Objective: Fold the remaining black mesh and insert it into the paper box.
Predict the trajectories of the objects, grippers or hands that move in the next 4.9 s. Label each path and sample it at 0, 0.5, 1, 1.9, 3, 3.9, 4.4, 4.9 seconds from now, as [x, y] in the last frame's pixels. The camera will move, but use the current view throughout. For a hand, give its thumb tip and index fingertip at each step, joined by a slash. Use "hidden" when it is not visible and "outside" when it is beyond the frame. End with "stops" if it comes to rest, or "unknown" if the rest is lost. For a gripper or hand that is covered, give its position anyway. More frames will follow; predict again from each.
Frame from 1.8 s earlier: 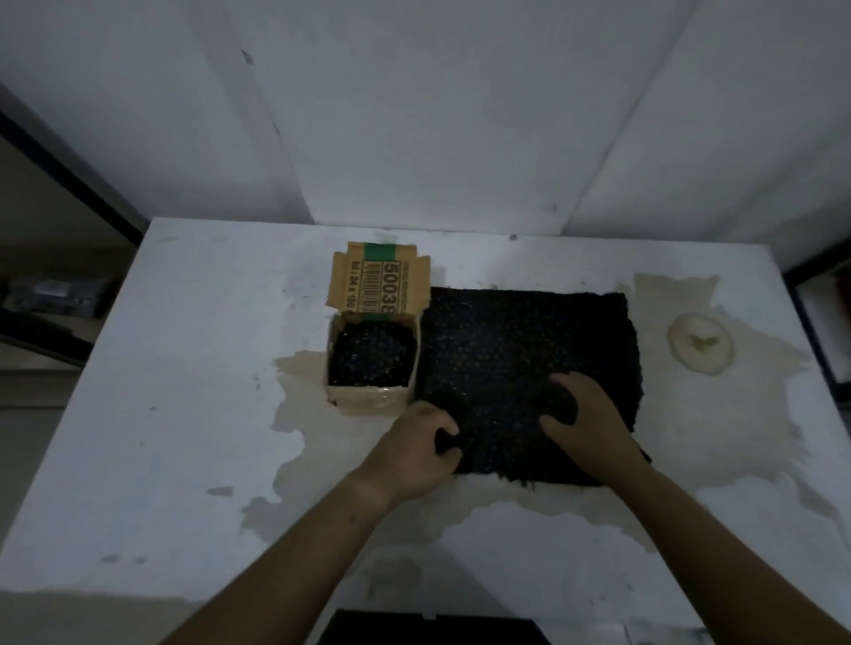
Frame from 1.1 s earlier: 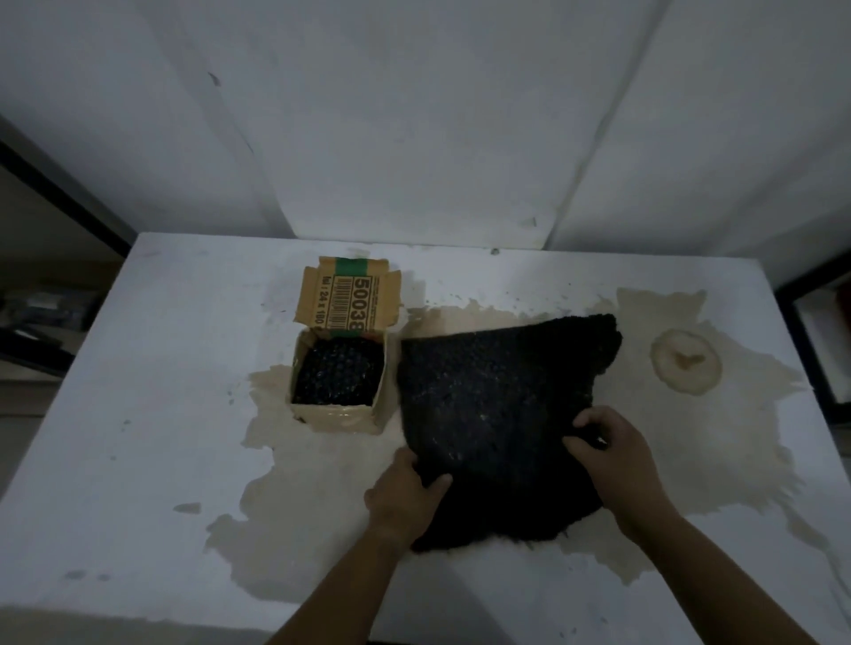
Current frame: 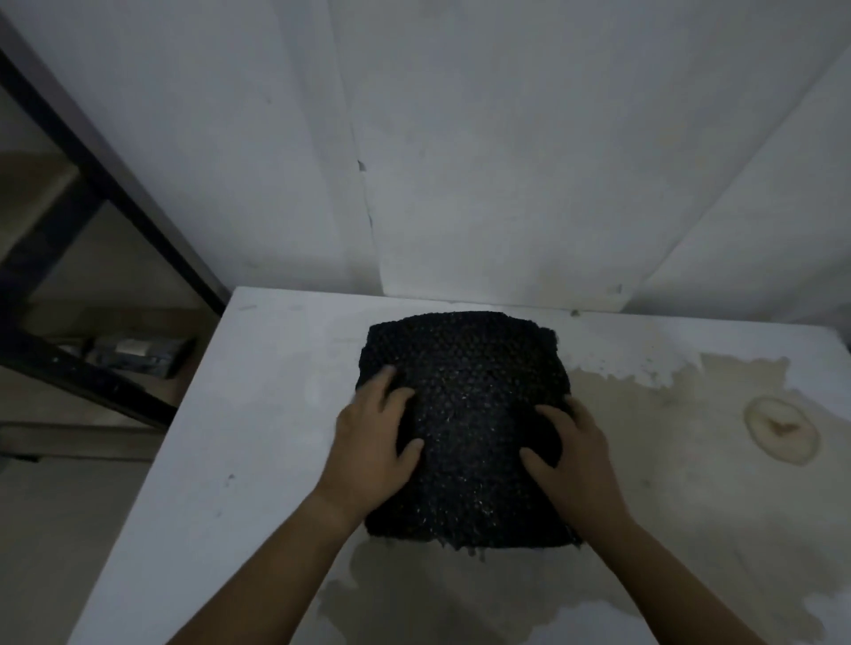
black mesh sheet: [468, 426] [460, 417] [469, 419] [456, 417] [465, 410] [461, 401] stops
left hand: [424, 440]/[414, 390] [444, 457]/[440, 401] [450, 453]/[443, 405] [432, 454]/[432, 395] [421, 441]/[429, 401] [421, 515]/[431, 489] [452, 495]/[437, 481] [442, 467]/[436, 442]
right hand: [520, 450]/[538, 409] [482, 451]/[475, 406] [494, 450]/[492, 408] [491, 441]/[478, 413] [500, 489]/[501, 454] [505, 497]/[501, 475] [472, 493]/[497, 502] [510, 507]/[510, 471]

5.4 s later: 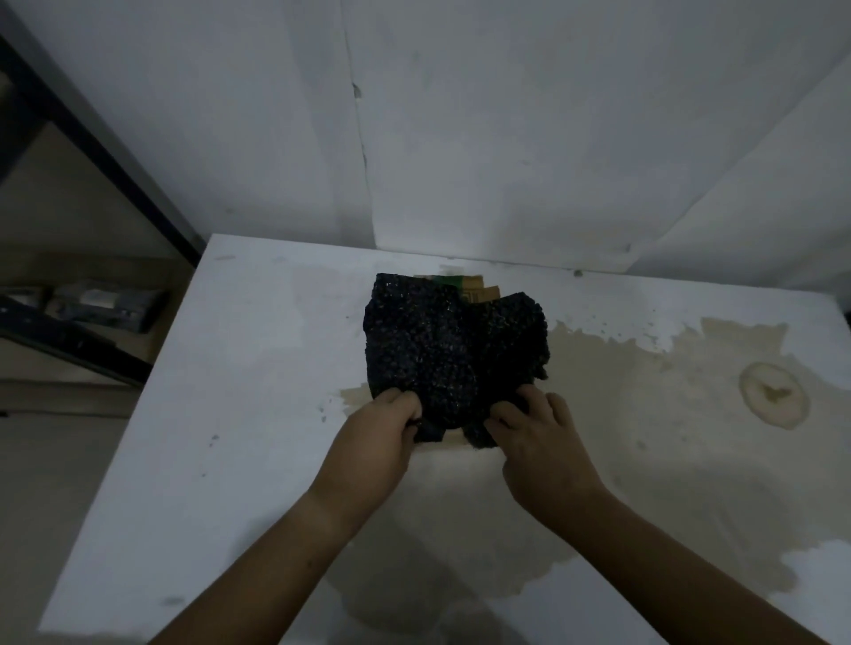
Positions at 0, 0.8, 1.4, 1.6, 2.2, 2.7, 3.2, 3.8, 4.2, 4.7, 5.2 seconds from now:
black mesh sheet: [456, 356] [450, 357] [461, 355] [468, 355] [467, 357] [464, 360] [456, 368] [462, 363] [452, 367] [453, 391] [469, 382]
left hand: [407, 425]/[412, 432] [412, 465]/[427, 456] [418, 406]/[401, 362] [418, 407]/[419, 365] [432, 392]/[429, 377] [430, 398]/[429, 368] [430, 401]/[426, 394] [404, 393]/[417, 390] [405, 389]/[422, 379] [429, 409]/[436, 386] [435, 393]/[449, 339]
right hand: [524, 462]/[503, 439] [483, 447]/[470, 423] [503, 440]/[519, 391] [498, 445]/[493, 403] [489, 451]/[496, 423] [509, 419]/[513, 377] [493, 417]/[480, 391] [515, 405]/[517, 373] [480, 409]/[478, 375] [485, 419]/[476, 380] [497, 416]/[498, 364]

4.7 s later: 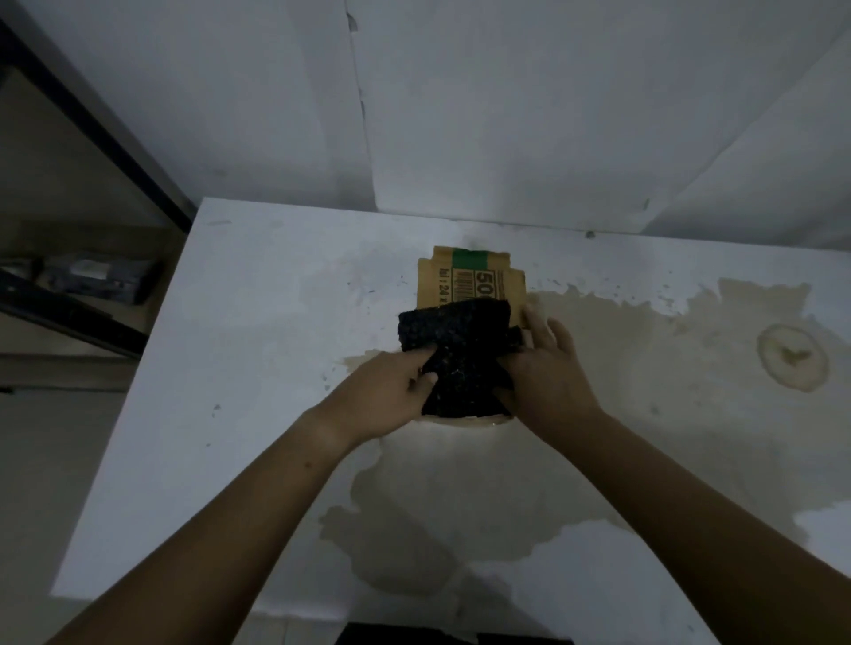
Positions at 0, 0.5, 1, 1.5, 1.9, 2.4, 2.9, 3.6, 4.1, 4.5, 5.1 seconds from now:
black mesh sheet: [461, 356] [479, 347] [477, 353] [475, 353] [464, 340] [464, 341] [472, 340] [478, 338] [475, 339] [484, 342] [489, 347]
small brown cardboard box: [465, 386] [465, 386] [465, 386] [472, 344] [466, 331] [467, 334] [483, 328] [483, 323] [481, 327] [494, 330] [497, 344]
left hand: [436, 374]/[444, 351] [442, 357]/[457, 300] [465, 369]/[445, 349] [464, 382]/[451, 364] [446, 367]/[449, 298] [433, 363]/[433, 340] [449, 377]/[464, 296] [449, 347]/[453, 307] [428, 324]/[435, 325] [463, 388]/[449, 364] [427, 380]/[438, 369]
right hand: [495, 384]/[485, 345] [507, 381]/[509, 327] [500, 376]/[490, 347] [489, 384]/[472, 345] [484, 379]/[465, 318] [478, 382]/[458, 328] [486, 377]/[465, 306] [508, 354]/[479, 314] [507, 347]/[499, 330] [523, 402]/[508, 388] [500, 406]/[492, 379]

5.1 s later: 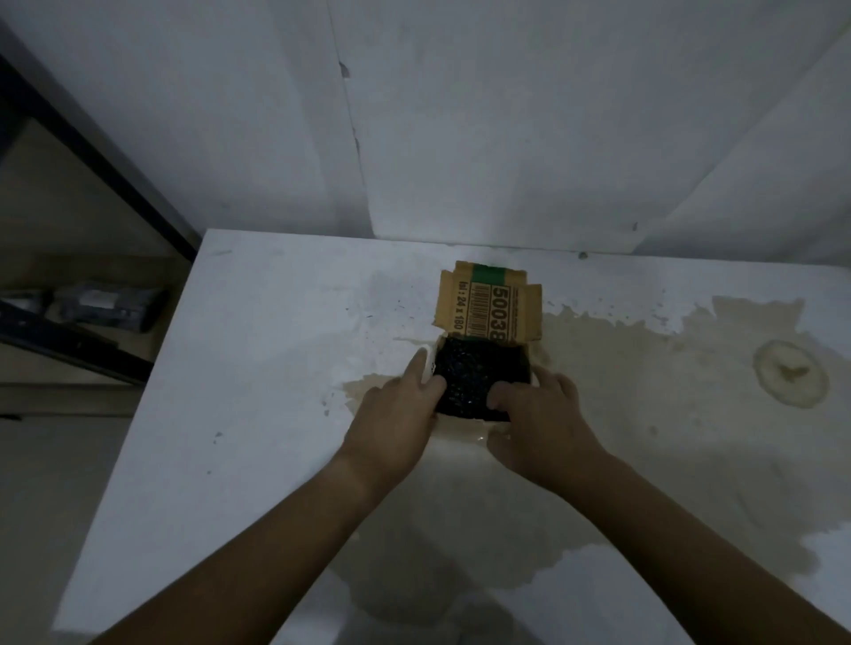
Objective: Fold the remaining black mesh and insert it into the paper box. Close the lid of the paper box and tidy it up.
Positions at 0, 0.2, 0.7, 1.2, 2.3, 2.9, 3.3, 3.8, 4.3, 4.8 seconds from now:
black mesh sheet: [479, 376] [481, 381] [483, 379] [482, 380] [478, 379] [488, 394] [488, 394] [488, 394] hidden hidden
left hand: [423, 406]/[434, 394] [422, 410]/[439, 398] [442, 416]/[446, 399] [450, 408]/[446, 355] [475, 431]/[450, 359] [429, 326]/[427, 301] [437, 338]/[434, 317] [459, 358]/[460, 336] [457, 388]/[452, 349] [459, 405]/[456, 359]
right hand: [495, 430]/[487, 403] [498, 424]/[469, 391] [507, 427]/[487, 398] [500, 402]/[499, 365] [507, 406]/[499, 374] [538, 343]/[533, 315] [530, 343]/[533, 318] [534, 371]/[523, 355] [531, 401]/[523, 381] [474, 427]/[474, 436]

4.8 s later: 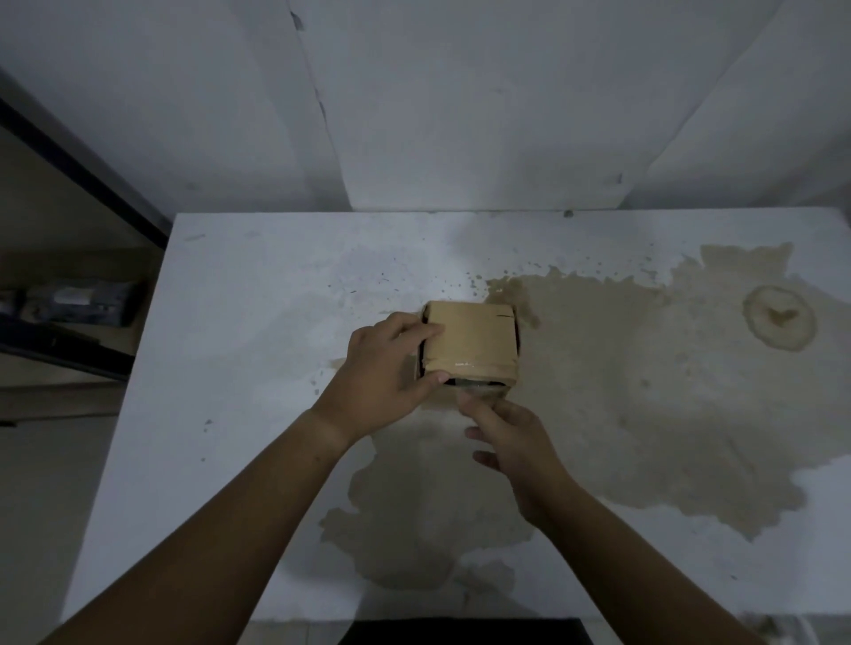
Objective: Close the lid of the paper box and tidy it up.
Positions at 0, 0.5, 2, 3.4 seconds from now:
left hand: [447, 371]/[441, 325] [448, 380]/[439, 331] [473, 408]/[458, 297] [455, 393]/[439, 337]
right hand: [463, 391]/[464, 401] [453, 418]/[453, 417] [454, 405]/[451, 424] [462, 393]/[516, 319]

